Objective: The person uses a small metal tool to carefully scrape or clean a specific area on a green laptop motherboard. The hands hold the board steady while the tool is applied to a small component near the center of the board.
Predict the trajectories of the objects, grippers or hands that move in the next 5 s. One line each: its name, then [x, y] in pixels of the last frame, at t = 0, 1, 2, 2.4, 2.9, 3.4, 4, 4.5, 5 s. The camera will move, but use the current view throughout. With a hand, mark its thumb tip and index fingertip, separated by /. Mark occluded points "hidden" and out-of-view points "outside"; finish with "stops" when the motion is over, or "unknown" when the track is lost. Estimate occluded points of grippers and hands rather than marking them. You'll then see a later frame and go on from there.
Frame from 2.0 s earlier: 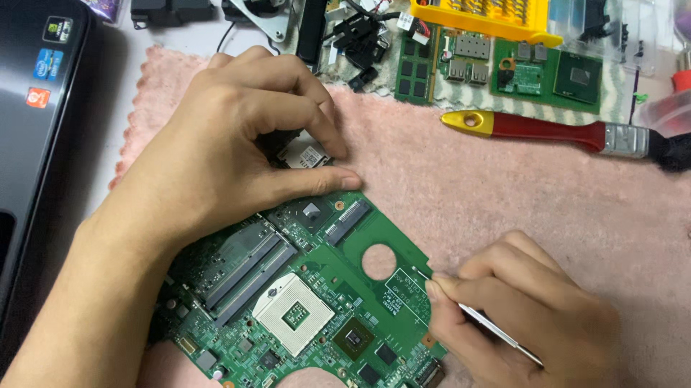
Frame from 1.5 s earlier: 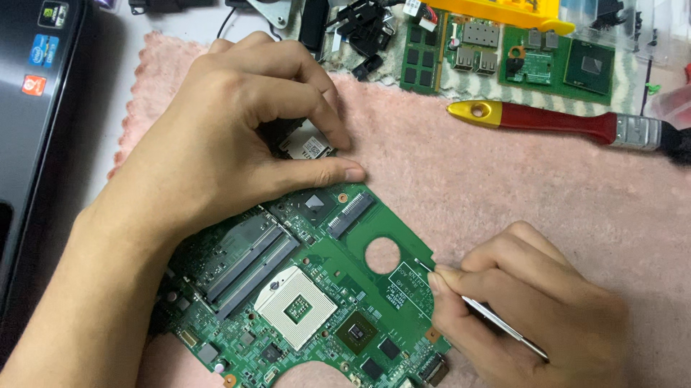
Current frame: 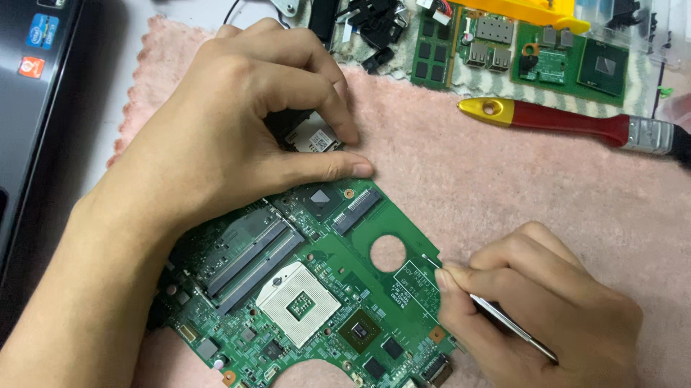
green laptop motherboard: [312, 274] [314, 272] [311, 272] [307, 272] [296, 278] [290, 289] [280, 342] [295, 308] [300, 326]
small metal screwdriver: [490, 309] [487, 310] [491, 315] [522, 307] [533, 286] [526, 253] [511, 259] [516, 274] [577, 255]
left hand: [378, 175]/[348, 151] [380, 175]/[351, 149] [378, 173]/[346, 152] [373, 168]/[344, 148] [352, 140]/[328, 130] [335, 148]/[303, 100] outside/[220, 282] outside/[230, 242] outside/[233, 232]
right hand: [445, 259]/[447, 282] [440, 259]/[443, 279] [436, 263]/[452, 288] [454, 275]/[467, 296] [477, 260]/[467, 251] [485, 237]/[479, 239] [473, 257]/[462, 246] [475, 267]/[459, 238] [533, 256]/[530, 199]

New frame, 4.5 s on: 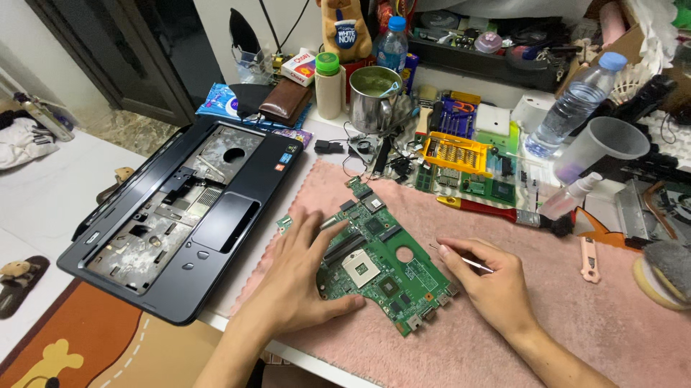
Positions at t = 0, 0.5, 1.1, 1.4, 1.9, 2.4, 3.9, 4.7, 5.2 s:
small metal screwdriver: [462, 259] [481, 243] [481, 260] [453, 290] [438, 306] [437, 314] [435, 306] [430, 300] [426, 298]
left hand: [362, 305]/[346, 223] [363, 306]/[352, 214] [349, 310]/[366, 217] [368, 294]/[366, 219] [370, 286]/[366, 238] [370, 287]/[366, 240] [372, 290]/[367, 240] [369, 296]/[367, 243] [368, 298]/[367, 246]
right hand: [443, 253]/[437, 244] [463, 242]/[460, 221] [452, 272]/[449, 262] [425, 304]/[435, 301] [407, 311]/[434, 297] [408, 320]/[429, 307] [406, 314]/[438, 311] [402, 312]/[440, 303] [399, 308]/[430, 301]

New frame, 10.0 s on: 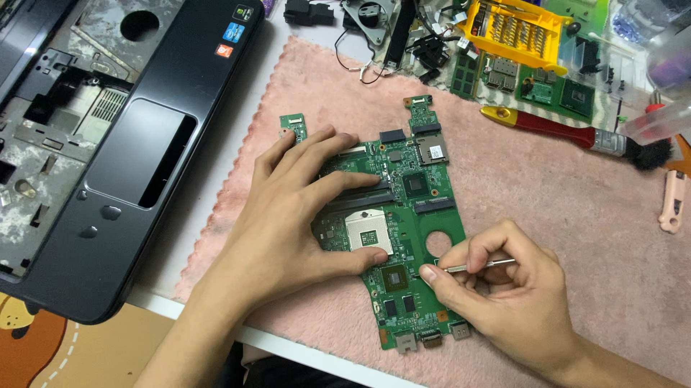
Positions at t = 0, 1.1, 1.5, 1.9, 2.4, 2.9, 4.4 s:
green laptop motherboard: [373, 216] [387, 231] [387, 232] [386, 232] [385, 232] [384, 230] [378, 231]
small metal screwdriver: [471, 267] [493, 260] [490, 258] [483, 285] [483, 293] [486, 298] [477, 299]
left hand: [383, 260]/[379, 182] [388, 270]/[389, 190] [384, 267]/[390, 195] [386, 268]/[393, 194] [387, 270]/[395, 197] [386, 268]/[391, 196] [382, 269]/[388, 195]
right hand: [427, 272]/[475, 272] [445, 264]/[477, 225] [443, 274]/[448, 266] [436, 292]/[454, 294] [435, 300]/[458, 304] [434, 300]/[473, 310] [428, 299]/[465, 319]

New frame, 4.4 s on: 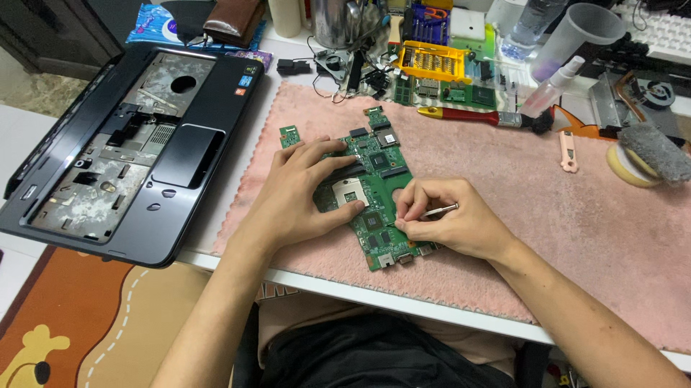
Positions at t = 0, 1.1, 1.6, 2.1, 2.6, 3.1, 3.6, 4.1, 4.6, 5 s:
small metal screwdriver: [425, 214] [429, 216] [432, 229] [431, 227] [432, 231] [433, 234] [431, 234] [431, 236] [429, 227] [430, 223]
left hand: [361, 210]/[357, 161] [366, 196]/[356, 154] stops
right hand: [395, 225]/[419, 228] [400, 222]/[399, 220] [405, 231]/[401, 225] [406, 229]/[400, 219] [407, 234]/[401, 221] [408, 235]/[401, 223] [407, 234]/[402, 223] [406, 233]/[402, 225] [405, 230]/[399, 218] [404, 225]/[401, 218]

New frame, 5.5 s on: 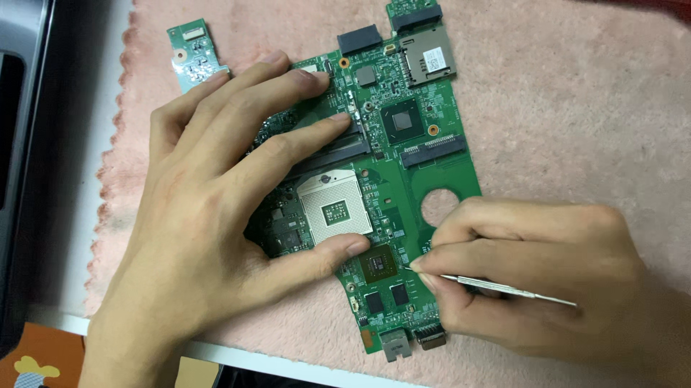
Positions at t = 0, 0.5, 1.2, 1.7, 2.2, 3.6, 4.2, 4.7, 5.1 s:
green laptop motherboard: [341, 175] [338, 176] [331, 178] [330, 180] [330, 192] [356, 173] [397, 182] [455, 169] [451, 164]
small metal screwdriver: [490, 286] [496, 281] [493, 276] [491, 272] [516, 207] [594, 244] outside outside outside
left hand: [368, 242]/[348, 123] [366, 243]/[344, 122] [361, 246]/[342, 123] [364, 248]/[342, 124] [357, 269]/[341, 127] [311, 260]/[359, 103] [335, 276]/[413, 105] [377, 259]/[489, 103] [377, 261]/[495, 99]
right hand: [432, 265]/[432, 266] [436, 271]/[428, 271] [427, 264]/[419, 266] [425, 270]/[414, 267] [447, 219]/[428, 216] [577, 291]/[523, 286] outside [679, 263]/[610, 239] [680, 247]/[604, 203]

